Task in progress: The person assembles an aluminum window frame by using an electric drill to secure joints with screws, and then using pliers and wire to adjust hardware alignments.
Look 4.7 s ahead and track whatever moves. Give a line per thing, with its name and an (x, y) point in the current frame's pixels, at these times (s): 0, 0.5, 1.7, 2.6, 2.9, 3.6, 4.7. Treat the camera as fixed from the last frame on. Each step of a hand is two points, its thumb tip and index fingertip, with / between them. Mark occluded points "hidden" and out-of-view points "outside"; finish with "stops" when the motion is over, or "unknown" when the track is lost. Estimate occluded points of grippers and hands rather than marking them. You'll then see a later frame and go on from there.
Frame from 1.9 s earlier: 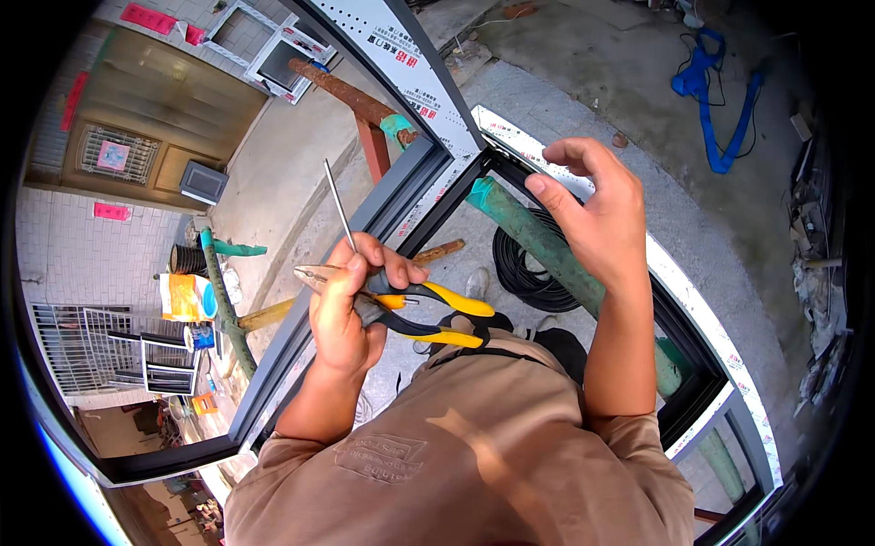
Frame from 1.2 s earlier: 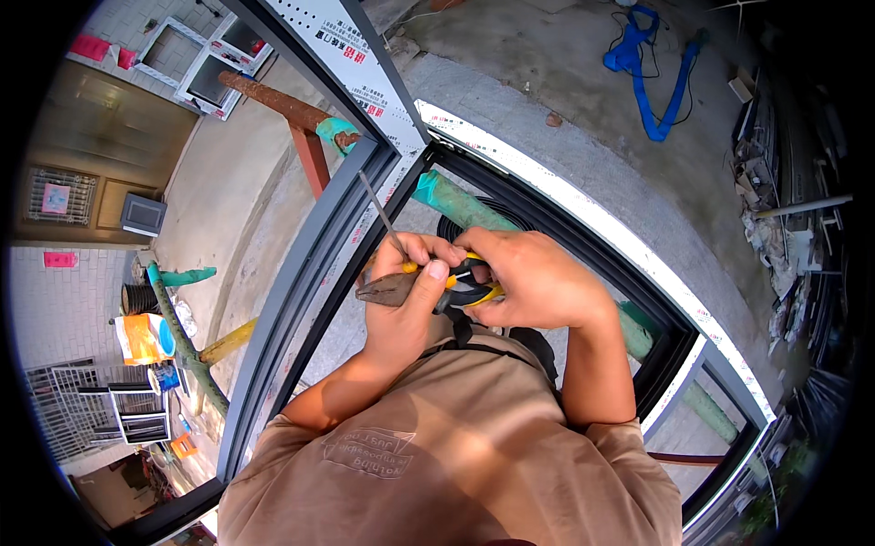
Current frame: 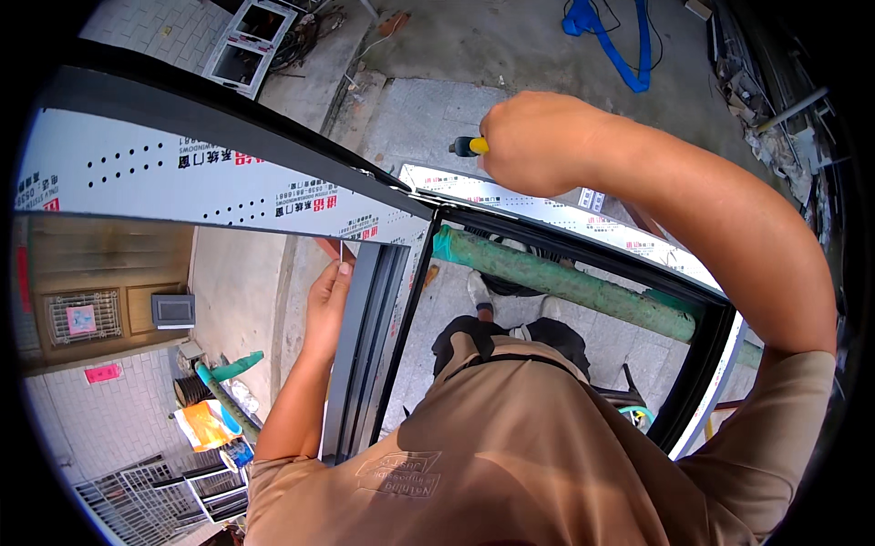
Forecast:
pliers with yellow and black handles: (472, 146) (483, 95) (439, 154) (460, 103) (480, 96) (453, 131) (452, 127)
thin screwdriver with yellow handle: (340, 259) hidden hidden hidden (327, 149) (397, 177) (385, 182)
left hand: (345, 265)/(362, 272) (245, 315)/(233, 238) (205, 235)/(238, 184) (226, 190)/(262, 164) (334, 139)/(350, 146) (412, 179)/(410, 184) (400, 179)/(400, 183)
right hand: (489, 169)/(511, 159) (497, 128)/(517, 124) (456, 196)/(469, 198) (481, 114)/(504, 123) (495, 98)/(497, 106) (469, 140)/(472, 132) (468, 139)/(470, 132)

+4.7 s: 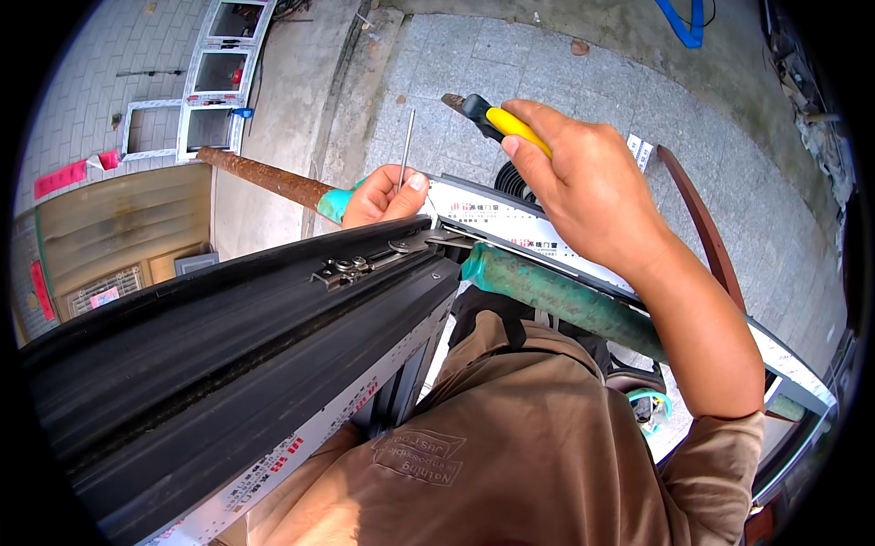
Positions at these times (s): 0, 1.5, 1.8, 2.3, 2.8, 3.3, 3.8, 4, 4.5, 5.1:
pliers with yellow and black handles: (492, 120) (403, 97) (400, 128) (393, 162) (393, 164) (385, 141) (395, 151) (382, 144) (389, 138) (391, 144)
thin screwdriver with yellow handle: (401, 182) (364, 112) (335, 110) (356, 158) (355, 171) (339, 142) (347, 142) (332, 133) (338, 131) (341, 134)
left hand: (420, 177)/(420, 179) (358, 77)/(377, 75) (317, 110)/(342, 101) (337, 146)/(360, 139) (330, 161)/(357, 151) (310, 126)/(340, 112) (317, 134)/(356, 120) (302, 125)/(337, 111) (309, 120)/(345, 104) (304, 136)/(348, 125)
right hand: (517, 145)/(519, 125) (358, 25)/(381, 46) (380, 40)/(383, 65) (366, 92)/(359, 123) (374, 71)/(346, 103) (368, 36)/(322, 72) (358, 54)/(317, 76) (364, 48)/(313, 76) (375, 40)/(316, 79) (382, 46)/(319, 69)

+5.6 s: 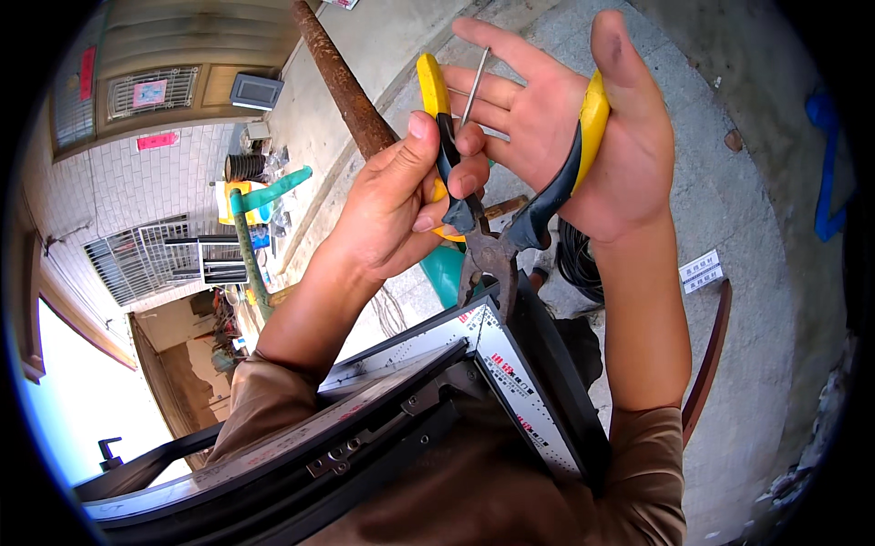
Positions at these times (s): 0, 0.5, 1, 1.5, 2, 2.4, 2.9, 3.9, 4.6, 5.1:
thin screwdriver with yellow handle: (458, 134) (460, 138) (457, 132) (458, 136) (455, 137) (456, 136) (459, 136) (459, 131) (477, 123) (482, 121)
left hand: (400, 109)/(467, 141) (410, 103)/(472, 140) (415, 104)/(473, 142) (409, 90)/(469, 135) (407, 90)/(463, 137) (402, 93)/(466, 134) (406, 98)/(459, 135) (420, 99)/(478, 131) (477, 127)/(500, 155) (480, 130)/(503, 151)
right hand: outside/(441, 29) (573, 52)/(452, 36) (568, 58)/(450, 28) (565, 46)/(442, 22) (593, 48)/(442, 10) (605, 53)/(446, 6) (582, 43)/(452, 13) (608, 46)/(446, 2) (606, 43)/(464, 2) (655, 7)/outside

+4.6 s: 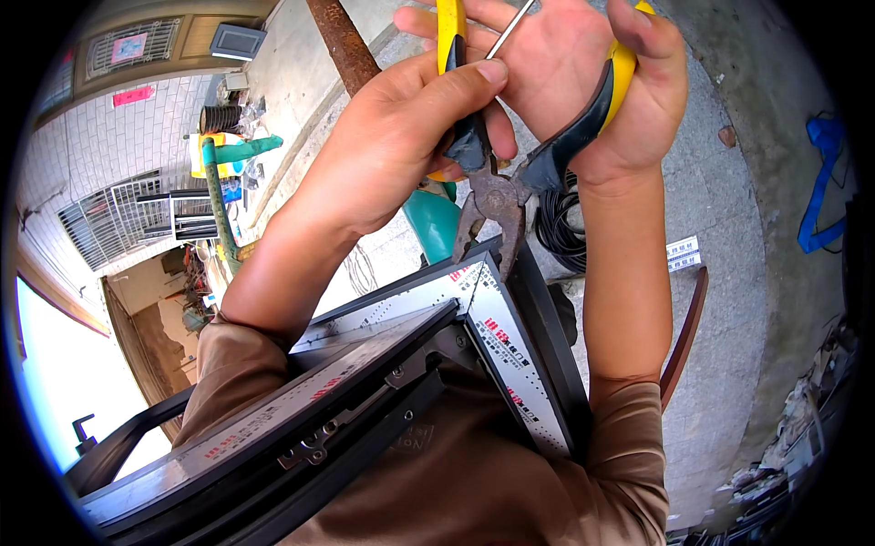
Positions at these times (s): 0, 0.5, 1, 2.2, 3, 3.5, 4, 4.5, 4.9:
pliers with yellow and black handles: (503, 158) (504, 157) (505, 159) (472, 145) (474, 172) (468, 174) (487, 184) (504, 183) (495, 186)
thin screwdriver with yellow handle: (485, 63) (490, 63) (488, 75) (429, 55) (428, 105) (416, 109) (449, 107) (468, 109) (474, 110)
left hand: (487, 67)/(506, 101) (489, 70)/(508, 98) (490, 80)/(495, 119) (414, 44)/(440, 51) (400, 104)/(435, 117) (387, 106)/(426, 115) (441, 102)/(457, 131) (464, 103)/(477, 137) (472, 108)/(485, 143)
right hand: (650, 2)/outside outside (625, 10)/outside (681, 29)/(603, 3) (627, 40)/(524, 28) outside outside/(481, 1) outside/(458, 29) outside

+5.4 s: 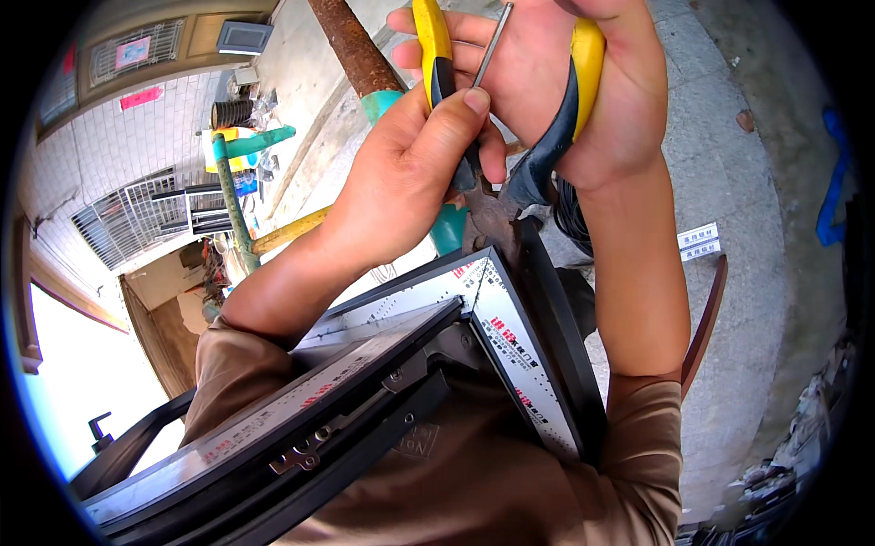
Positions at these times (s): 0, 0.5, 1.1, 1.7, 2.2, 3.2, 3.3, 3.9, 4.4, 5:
pliers with yellow and black handles: (498, 169) (525, 73) (653, 283) (578, 371) (639, 423) (630, 416) (632, 415) (628, 415) (628, 410) (629, 324)
thin screwdriver with yellow handle: (474, 90) (411, 128) (454, 160) (508, 181) (518, 186) (521, 173) (529, 171) (523, 167) (519, 165) hidden
left hand: (468, 89)/(488, 124) (428, 83)/(458, 90) (477, 184)/(503, 175) (524, 214)/(544, 208) (526, 223)/(532, 226) (522, 209)/(538, 206) (524, 210)/(539, 207) (507, 183)/(538, 194) (499, 165)/(544, 185) (509, 96)/(522, 105)
right hand: outside outside (578, 310)/(611, 253) (527, 386)/(590, 366) (513, 323)/(551, 341) (510, 314)/(548, 340) (511, 315)/(549, 340) (511, 317)/(548, 341) (514, 312)/(546, 335) (518, 282)/(546, 281)

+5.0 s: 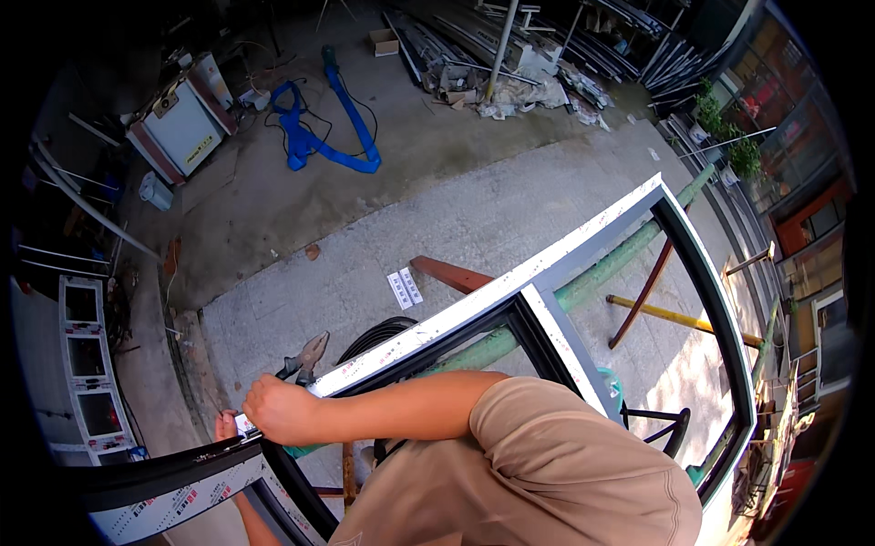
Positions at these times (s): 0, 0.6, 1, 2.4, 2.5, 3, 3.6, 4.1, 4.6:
pliers with yellow and black handles: (294, 371) (295, 371) (305, 361) (301, 350) stops
thin screwdriver with yellow handle: hidden hidden (221, 416) hidden hidden hidden hidden outside (328, 496)
left hand: (223, 415)/(232, 413) (224, 418)/(226, 415) (233, 409)/(239, 414) (260, 446)/(270, 449) (259, 448)/(268, 449) (256, 447)/(265, 446) (228, 496)/(234, 493) outside (329, 493)/(339, 482)

